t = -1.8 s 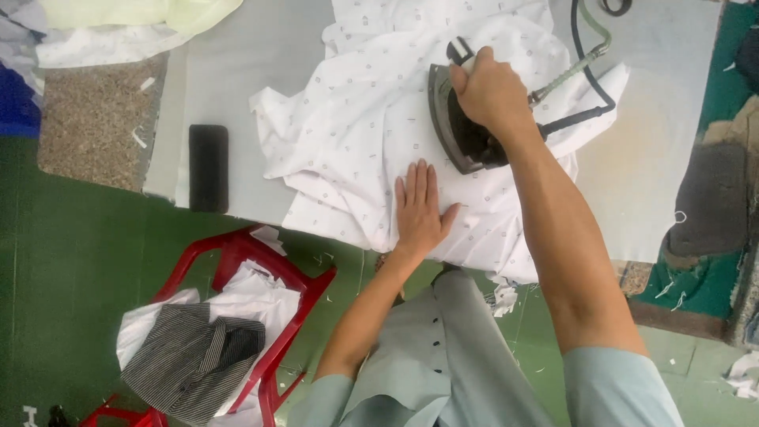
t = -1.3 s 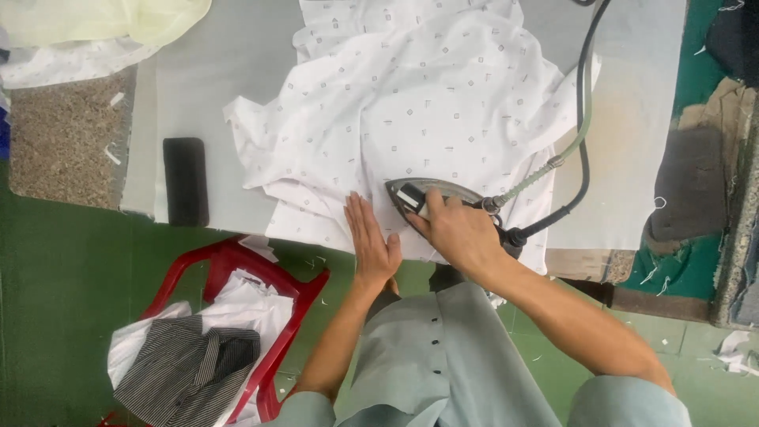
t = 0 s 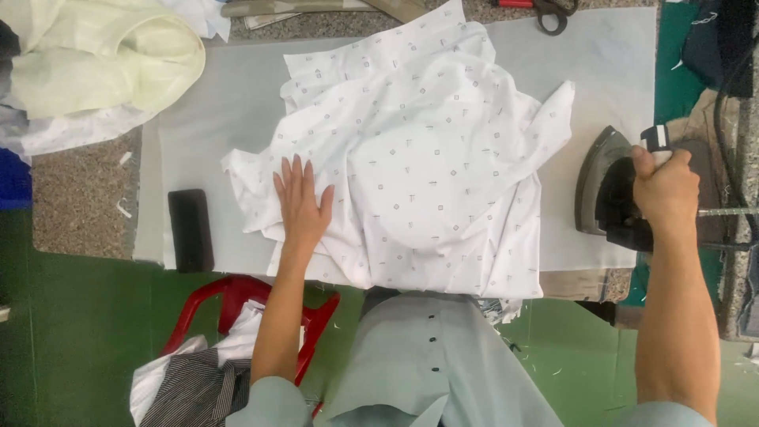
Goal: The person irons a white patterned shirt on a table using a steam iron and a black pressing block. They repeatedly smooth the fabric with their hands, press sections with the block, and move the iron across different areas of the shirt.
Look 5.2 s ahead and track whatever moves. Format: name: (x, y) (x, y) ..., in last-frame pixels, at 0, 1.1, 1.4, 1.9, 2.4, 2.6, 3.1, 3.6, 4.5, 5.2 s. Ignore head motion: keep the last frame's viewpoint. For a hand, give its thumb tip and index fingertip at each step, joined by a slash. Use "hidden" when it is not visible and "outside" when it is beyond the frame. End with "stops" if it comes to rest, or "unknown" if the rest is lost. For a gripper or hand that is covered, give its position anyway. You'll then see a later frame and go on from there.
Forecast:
steam iron: (623, 192) (618, 190) (618, 190) (618, 190) (618, 190) (618, 190) (618, 190) (618, 190) (588, 196) (379, 194)
white patterned shirt: (403, 166) (371, 174) (366, 178) (377, 171) (371, 179) stops
left hand: (329, 187)/(309, 161) (193, 154)/(175, 147) (342, 214)/(322, 188) (302, 222)/(290, 224) (422, 193)/(419, 167) (432, 182)/(418, 142) (431, 175)/(427, 140) (437, 193)/(440, 155) (398, 225)/(374, 195) (405, 250)/(356, 216)
right hand: (641, 145)/(669, 164) (387, 40)/(393, 1) (468, 149)/(483, 132) (465, 260)/(471, 259) (453, 151)/(460, 160) (487, 151)/(488, 164) (462, 146)/(480, 114) (441, 255)/(445, 224) (575, 174)/(593, 151) (336, 182)/(361, 176)

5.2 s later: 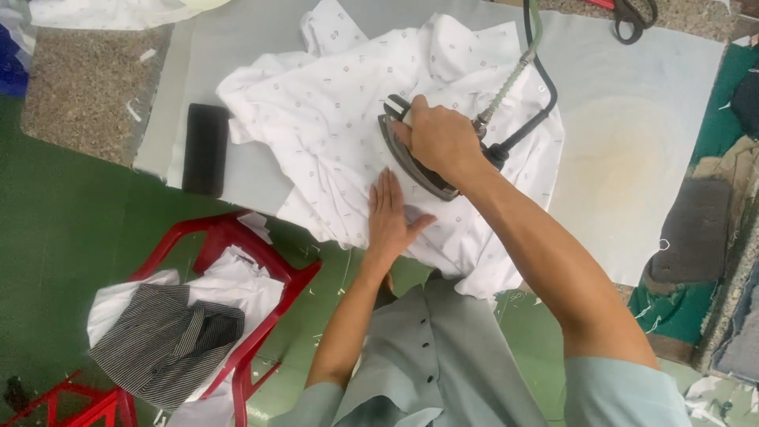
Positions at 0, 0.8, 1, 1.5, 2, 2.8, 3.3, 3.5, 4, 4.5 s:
steam iron: (429, 154) (520, 166) (643, 199) (682, 145) (707, 115) stops
left hand: (437, 219)/(393, 174) (440, 221)/(397, 173) (440, 212)/(396, 169) (465, 188)/(441, 147) (388, 187)/(377, 159) (372, 149)/(367, 132) (457, 181)/(463, 144) (459, 193)/(468, 158) (452, 191)/(468, 158) (424, 228)/(408, 187)
right hand: (397, 127)/(423, 128) (479, 153)/(505, 151) (620, 163)/(646, 173) (689, 111)/(714, 112) (579, 149)/(601, 132) (485, 104)/(500, 77) (510, 193)/(558, 180) (534, 211)/(545, 216) (483, 154)/(486, 135) (521, 219)/(558, 204)

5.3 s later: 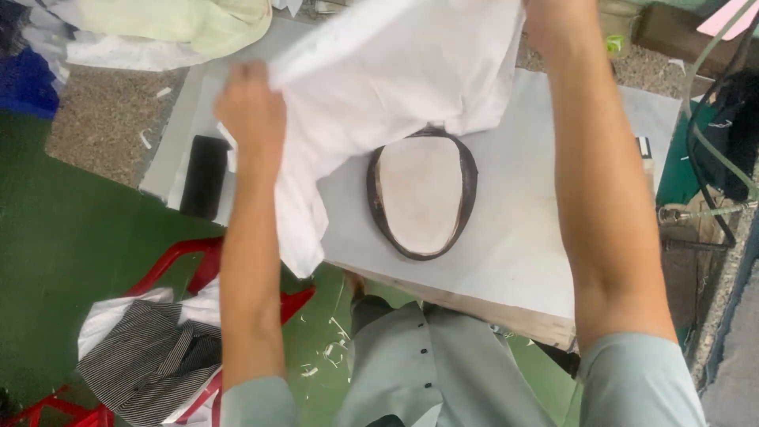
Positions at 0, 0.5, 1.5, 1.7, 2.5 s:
steam iron: (644, 166) (644, 166) (644, 166) (644, 166) (609, 191)
white patterned shirt: (379, 83) (379, 73) (384, 182) (382, 185) (389, 185)
left hand: (264, 102)/(269, 89) (230, 71)/(242, 46) (377, 232)/(380, 214) (422, 183)/(429, 161) (477, 224)/(474, 188)

